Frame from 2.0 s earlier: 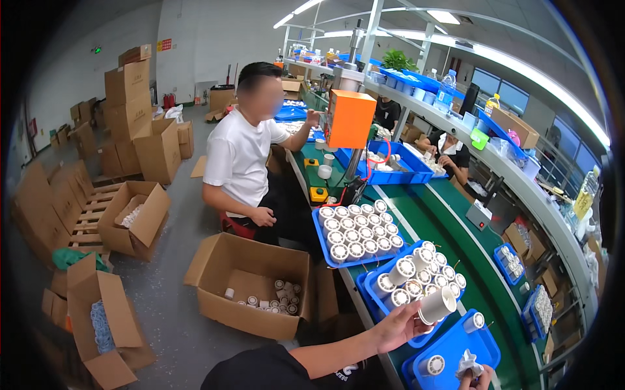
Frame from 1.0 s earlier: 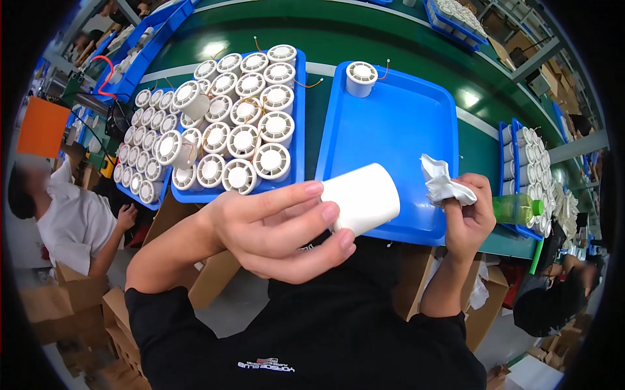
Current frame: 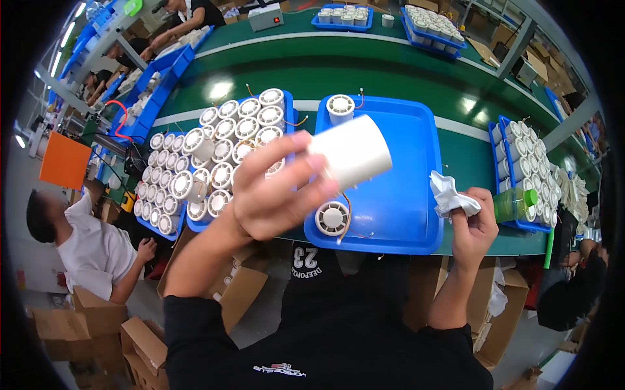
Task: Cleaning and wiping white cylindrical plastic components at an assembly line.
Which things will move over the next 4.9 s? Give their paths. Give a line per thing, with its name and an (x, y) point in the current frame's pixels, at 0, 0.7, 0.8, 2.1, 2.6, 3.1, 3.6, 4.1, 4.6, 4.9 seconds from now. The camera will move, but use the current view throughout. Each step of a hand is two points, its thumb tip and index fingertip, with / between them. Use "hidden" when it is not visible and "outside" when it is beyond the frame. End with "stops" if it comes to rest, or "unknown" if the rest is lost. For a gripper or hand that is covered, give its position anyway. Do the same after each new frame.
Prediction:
white wiping cloth: (450, 196) (457, 197) (456, 196) (451, 215) (403, 219) (400, 244) (350, 248) (368, 172) (340, 197) (389, 220)
white cylindrical plastic component: (350, 153) (271, 113) (269, 112) (369, 112) stops
white cylindrical plastic component: (332, 218) (332, 218) (332, 218) (332, 218) (344, 213) (375, 276) (322, 187) (324, 178) (314, 168) (363, 177)
left hand: (328, 179)/(325, 173) (255, 125)/(306, 106) (254, 125)/(304, 106) (332, 216)/(343, 179) (330, 225)/(348, 199) (347, 284)/(381, 234) (316, 211)/(295, 174) (320, 190)/(304, 160) (309, 191)/(291, 164) (360, 206)/(336, 166)
right hand: (453, 208)/(458, 195) (461, 207)/(464, 198) (461, 206)/(463, 198) (455, 222)/(459, 213) (413, 233)/(411, 222) (392, 246)/(382, 238) (343, 244)/(363, 235) (362, 194)/(376, 182) (340, 210)/(351, 200) (380, 212)/(387, 203)

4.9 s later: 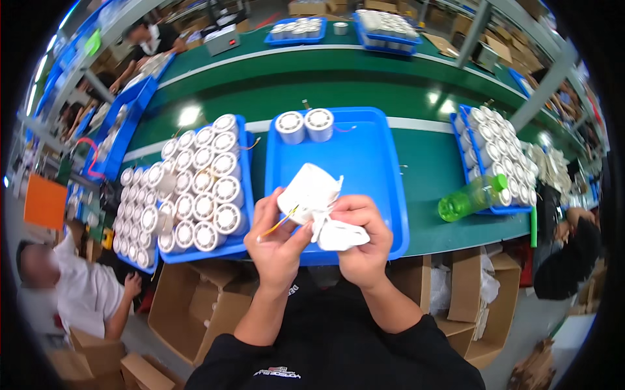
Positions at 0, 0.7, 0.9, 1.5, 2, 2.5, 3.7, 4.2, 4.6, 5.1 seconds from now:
white wiping cloth: (339, 232) (351, 150) (363, 156) (371, 165) (387, 168) (386, 170) (415, 194) (416, 201) (429, 203) (370, 208)
white cylindrical plastic component: (309, 193) (304, 193) (286, 188) (266, 189) (256, 166) (276, 152) (345, 167) (347, 128) stops
left hand: (311, 221)/(282, 186) (270, 214)/(302, 191) (248, 208)/(297, 189) (237, 206)/(286, 190) (224, 192)/(258, 166) (283, 183)/(253, 146) (324, 187)/(342, 176) (344, 131)/(349, 115) (297, 116)/(287, 89) (166, 184)/(158, 161)
right hand: (330, 225)/(333, 216) (349, 158)/(353, 144) (367, 161)/(369, 149) (377, 169)/(380, 155) (390, 175)/(394, 159) (389, 175)/(391, 160) (414, 197)/(422, 184) (415, 204)/(421, 193) (432, 210)/(436, 194) (375, 217)/(378, 201)

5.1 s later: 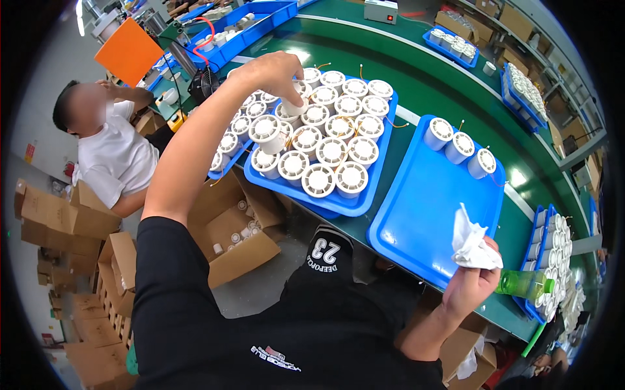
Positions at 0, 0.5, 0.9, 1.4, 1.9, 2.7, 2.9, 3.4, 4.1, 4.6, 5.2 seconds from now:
white wiping cloth: (473, 245) (408, 255) (438, 265) (416, 262) (452, 220) (448, 263) (439, 279) (449, 279) (448, 301) (486, 287) (492, 293)
white cylindrical plastic component: (295, 97) (396, 237) (424, 285) (438, 211) (431, 213) (439, 230) (445, 244) (426, 241) (443, 274) (441, 251) (441, 254)
left hand: (297, 104)/(295, 78) (376, 241)/(416, 217) (393, 292)/(429, 259) (421, 238)/(422, 196) (422, 237)/(415, 201) (413, 240)/(414, 212) (412, 252)/(421, 228) (392, 248)/(405, 221) (415, 270)/(429, 257) (403, 236)/(442, 253) (405, 239)/(445, 266)
right hand: (471, 254)/(482, 244) (403, 249)/(411, 243) (442, 259)/(436, 247) (419, 255)/(436, 247) (439, 227)/(457, 230) (430, 262)/(462, 259) (425, 274)/(469, 264) (423, 288)/(492, 250) (436, 303)/(496, 245) (508, 277)/(517, 264) (503, 308)/(518, 268)

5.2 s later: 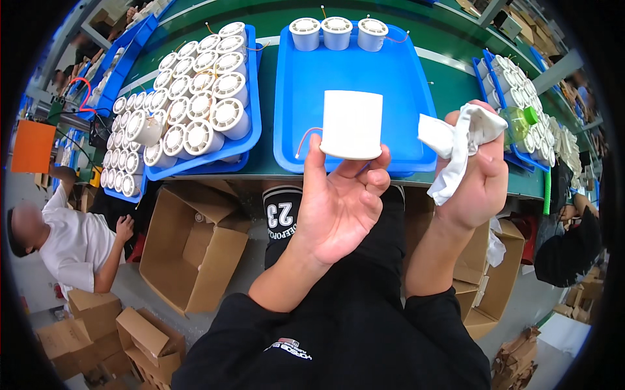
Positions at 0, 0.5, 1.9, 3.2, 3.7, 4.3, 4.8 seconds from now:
white wiping cloth: (462, 144) (380, 179) (447, 122) (382, 172) (402, 179) (448, 182) (433, 201)
white cylindrical plastic component: (352, 125) (353, 126) (291, 99) (384, 201) (378, 215) (367, 164) (395, 55)
left hand: (307, 138)/(375, 140) (296, 144)/(357, 127) (263, 119)/(326, 99) (351, 197)/(365, 201) (358, 244)/(360, 231) (352, 191)/(356, 183) (390, 57)/(400, 39)
right hand: (489, 154)/(476, 101) (378, 170)/(377, 152) (461, 113)/(475, 107) (402, 180)/(404, 172) (424, 184)/(427, 176) (470, 185)/(472, 176) (456, 204)/(459, 195)

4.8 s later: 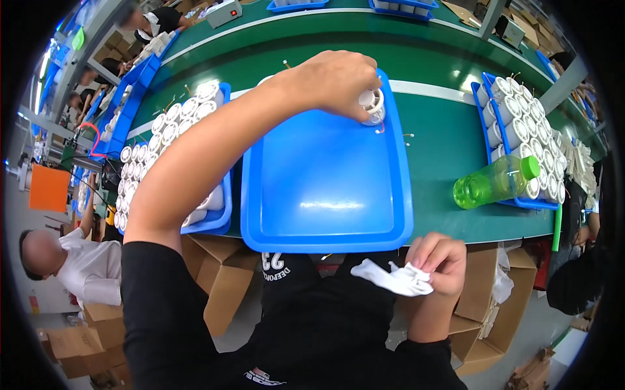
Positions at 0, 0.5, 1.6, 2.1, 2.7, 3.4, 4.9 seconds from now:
white wiping cloth: (395, 278) (392, 284) (331, 266) (307, 242) (313, 227) (237, 287) (305, 286)
white cylindrical plastic component: (370, 105) (369, 82) (364, 92) stops
white cylindrical plastic component: (141, 197) (141, 197) (141, 197) (144, 195) (141, 186) (253, 249) (276, 218)
left hand: (363, 110)/(375, 85) (367, 84)/(361, 62) (320, 290)/(333, 253) (139, 186)/(128, 167) (136, 204)/(130, 178) (237, 281)/(224, 236) (255, 259)/(271, 223)
right hand: (423, 280)/(426, 272) (411, 289)/(414, 281) (337, 278)/(329, 270) (314, 246)/(310, 238) (320, 235)/(316, 225) (269, 288)/(239, 284) (308, 277)/(331, 277)

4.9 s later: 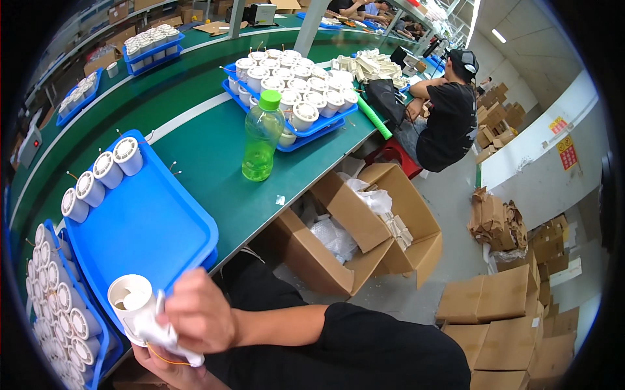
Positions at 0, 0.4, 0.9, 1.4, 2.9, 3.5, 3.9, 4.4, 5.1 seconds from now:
white wiping cloth: (164, 334) (162, 329) (170, 277) (170, 270) (248, 273) (149, 226) (175, 204) (148, 221) (115, 188)
white cylindrical plastic component: (134, 306) (142, 302) (139, 295) (132, 315) (138, 318) (127, 308) (88, 277) (83, 262) (94, 262)
left hand: (141, 347)/(133, 313) (147, 334)/(140, 309) (168, 313)/(138, 288) (139, 340)/(142, 294) (171, 332)/(126, 320) (162, 320)/(115, 311) (129, 293)/(82, 284) (125, 281)/(80, 268) (136, 285)/(86, 266)
right hand: (167, 328)/(166, 311) (173, 328)/(170, 318) (168, 292)/(168, 286) (163, 283)/(167, 274) (251, 260)/(250, 258) (161, 233)/(153, 219) (187, 192)/(184, 178) (157, 226)/(151, 203) (128, 188)/(116, 172)

